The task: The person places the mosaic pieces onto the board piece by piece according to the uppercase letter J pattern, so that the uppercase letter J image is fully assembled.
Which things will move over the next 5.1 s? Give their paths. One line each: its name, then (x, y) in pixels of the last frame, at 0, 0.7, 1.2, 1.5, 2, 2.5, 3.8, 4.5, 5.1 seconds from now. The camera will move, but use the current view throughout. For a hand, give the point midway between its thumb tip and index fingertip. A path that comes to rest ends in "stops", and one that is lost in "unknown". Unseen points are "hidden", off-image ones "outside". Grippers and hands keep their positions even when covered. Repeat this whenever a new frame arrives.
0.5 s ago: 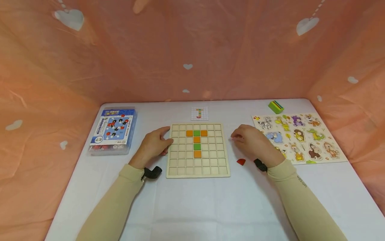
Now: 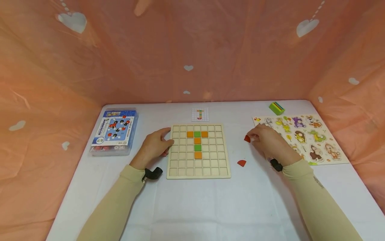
red quarter-circle mosaic piece: (247, 139) (245, 136) (247, 139) (245, 139) (238, 141) (213, 149) (198, 161) stops
right hand: (249, 139) (244, 138) (246, 139) (244, 140) (236, 142) (211, 152) (196, 165) stops

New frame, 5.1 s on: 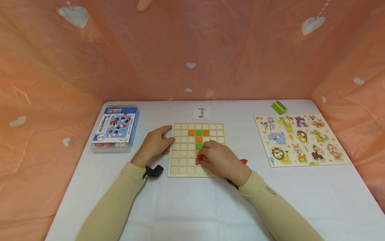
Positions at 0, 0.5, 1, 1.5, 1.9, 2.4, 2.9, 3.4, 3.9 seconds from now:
red quarter-circle mosaic piece: (244, 161) (244, 161) (244, 161) (243, 162) (239, 162) (238, 161) (237, 157) (202, 156) (190, 160)
right hand: (198, 161) (203, 159) (236, 164) (244, 166) (239, 165) (238, 165) (236, 160) (201, 158) (191, 163)

